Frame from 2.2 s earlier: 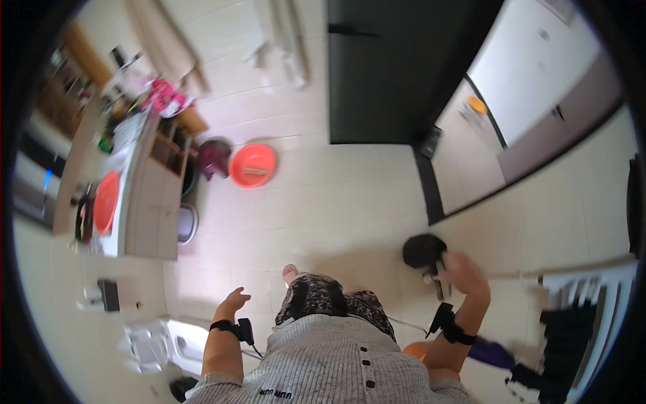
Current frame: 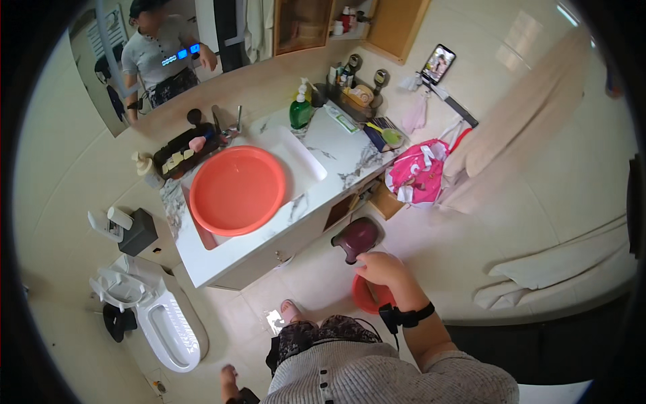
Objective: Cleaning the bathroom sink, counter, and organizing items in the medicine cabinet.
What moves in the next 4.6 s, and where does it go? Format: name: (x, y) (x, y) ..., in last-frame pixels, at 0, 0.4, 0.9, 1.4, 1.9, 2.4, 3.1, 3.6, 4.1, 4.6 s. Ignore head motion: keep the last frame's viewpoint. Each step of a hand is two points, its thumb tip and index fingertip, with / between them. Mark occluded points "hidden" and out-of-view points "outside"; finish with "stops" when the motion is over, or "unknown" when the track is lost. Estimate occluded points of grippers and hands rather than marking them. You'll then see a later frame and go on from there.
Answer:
large red plastic basin: (237, 190) (237, 190) (232, 187) (233, 201) (239, 199) (249, 198) (278, 263) (345, 309) (403, 314) (413, 316)
left hand: (228, 375)/(230, 371) (185, 275)/(186, 270) (202, 231)/(195, 226) (195, 240)/(183, 236) (201, 246)/(190, 243) (201, 233)/(196, 231) (237, 302)/(224, 293) (320, 353)/(309, 352) (360, 359)/(363, 356) (397, 347)/(391, 346)
right hand: (351, 267)/(353, 258) (331, 235)/(334, 228) (273, 161)/(278, 152) (254, 161)/(257, 166) (258, 150)/(262, 155) (280, 157)/(285, 163) (329, 200)/(328, 202) (370, 241)/(368, 244) (430, 258)/(424, 260) (425, 270)/(426, 274)

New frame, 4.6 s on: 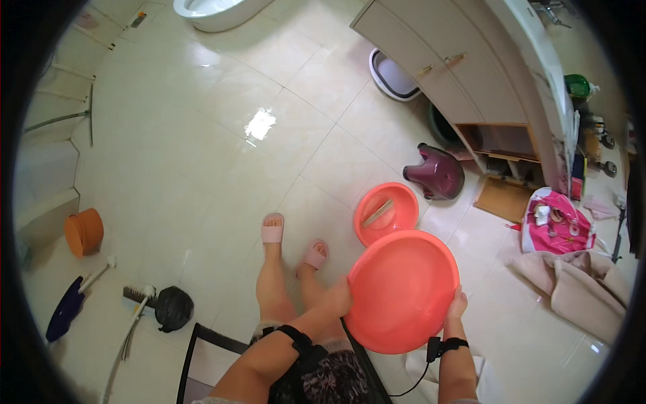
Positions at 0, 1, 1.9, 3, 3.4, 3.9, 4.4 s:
large red plastic basin: (402, 292) (243, 181) (380, 237) (262, 198) (350, 215) (373, 128) (409, 169)
left hand: (349, 290)/(345, 280) (189, 204)/(185, 196) (291, 311)/(270, 301) (227, 367)/(225, 360) (215, 381)/(214, 375) (221, 362)/(219, 355) (173, 309)/(173, 297)
right hand: (461, 283)/(451, 285) (293, 159)/(295, 156) (429, 247)/(424, 233) (307, 220)/(302, 222) (385, 222)/(382, 219) (416, 128)/(419, 129) (434, 170)/(432, 171)

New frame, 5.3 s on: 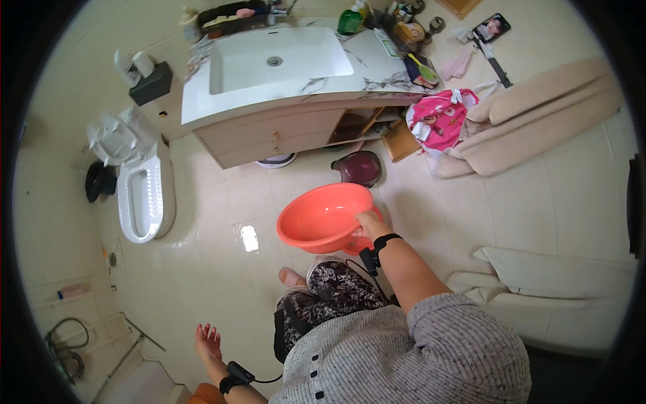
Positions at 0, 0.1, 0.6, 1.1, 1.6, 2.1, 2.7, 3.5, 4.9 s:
large red plastic basin: (325, 217) (334, 210) (352, 187) (347, 183) (327, 192) (331, 186) (314, 162) (306, 151) hidden
left hand: (197, 326)/(199, 322) (190, 305)/(190, 299) (234, 175)/(227, 160) (272, 121)/(264, 90) (268, 115)/(266, 88) (250, 105)/(246, 80) (175, 75)/(168, 53) (246, 108)/(242, 84) (272, 123)/(265, 98)
right hand: (354, 212)/(354, 212) (359, 214)/(359, 212) (368, 203)/(369, 203) (365, 205)/(366, 207) (338, 220)/(338, 224) (322, 213)/(328, 215) (294, 167)/(295, 172) (319, 245)/(319, 245) (429, 66)/(437, 58)

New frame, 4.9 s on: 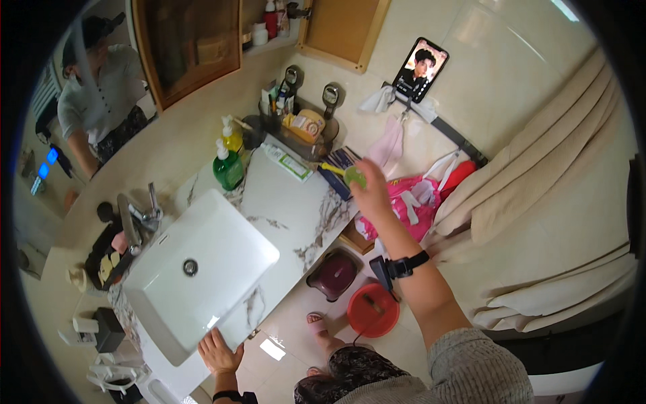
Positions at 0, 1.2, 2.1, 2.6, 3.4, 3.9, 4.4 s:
white cleaning cloth: (376, 100) (376, 100) (224, 229) (243, 298) (314, 284) (333, 258) (302, 299)
left hand: (240, 343)/(213, 326) (340, 149)/(336, 126) (204, 227)/(204, 215) (222, 296)/(222, 286) (282, 313)/(272, 300) (280, 306)/(271, 296) (279, 319)/(270, 313)
right hand: (359, 179)/(363, 161) (437, 49)/(434, 56) (438, 51)/(434, 56) (442, 51)/(440, 43) (322, 261)/(321, 260) (344, 231)/(339, 230) (297, 258)/(296, 260)

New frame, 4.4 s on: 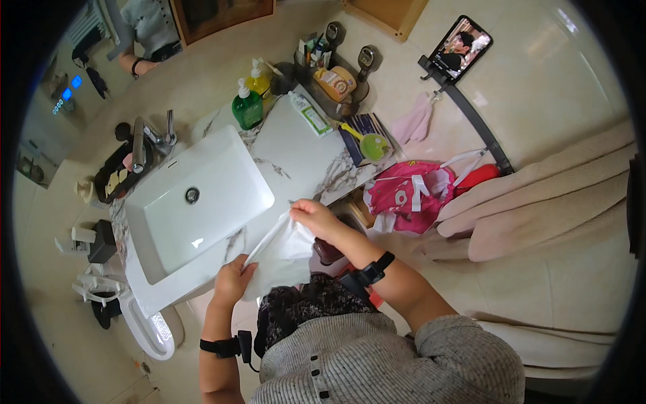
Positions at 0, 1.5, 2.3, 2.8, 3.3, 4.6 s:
white cleaning cloth: (282, 252) (285, 136) (313, 184) (304, 204) (339, 205) (334, 163)
left hand: (256, 265)/(250, 257) (227, 276)/(207, 253) stops
right hand: (289, 210)/(289, 212) (263, 131)/(272, 112) (301, 192)/(299, 171) (285, 202)/(291, 181) (331, 200)/(333, 187) (303, 165)/(311, 148)

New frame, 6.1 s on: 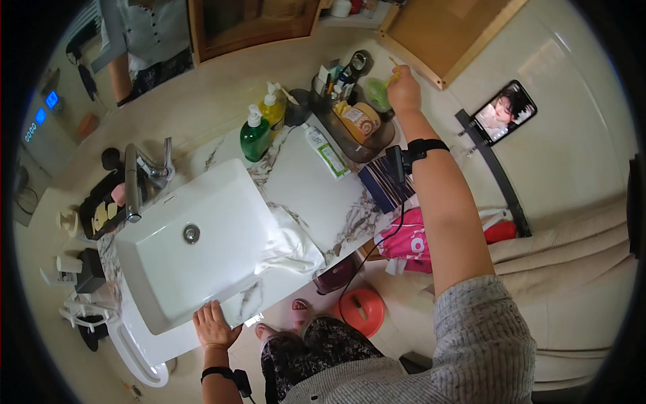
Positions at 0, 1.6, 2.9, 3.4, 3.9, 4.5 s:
green brush with yellow handle: (380, 93) (361, 90) stops
green and white toothpaste tube: (327, 153) (293, 76) (302, 77) (302, 77) (302, 77) (284, 145)
gray cup with toothbrush: (297, 107) (297, 107) (297, 107) (300, 111) (297, 108) (295, 174)
right hand: (396, 77)/(397, 68) (281, 104)/(290, 91) (298, 130)/(302, 114) (290, 109)/(300, 110) (297, 109)/(298, 111) (310, 180)/(311, 184)

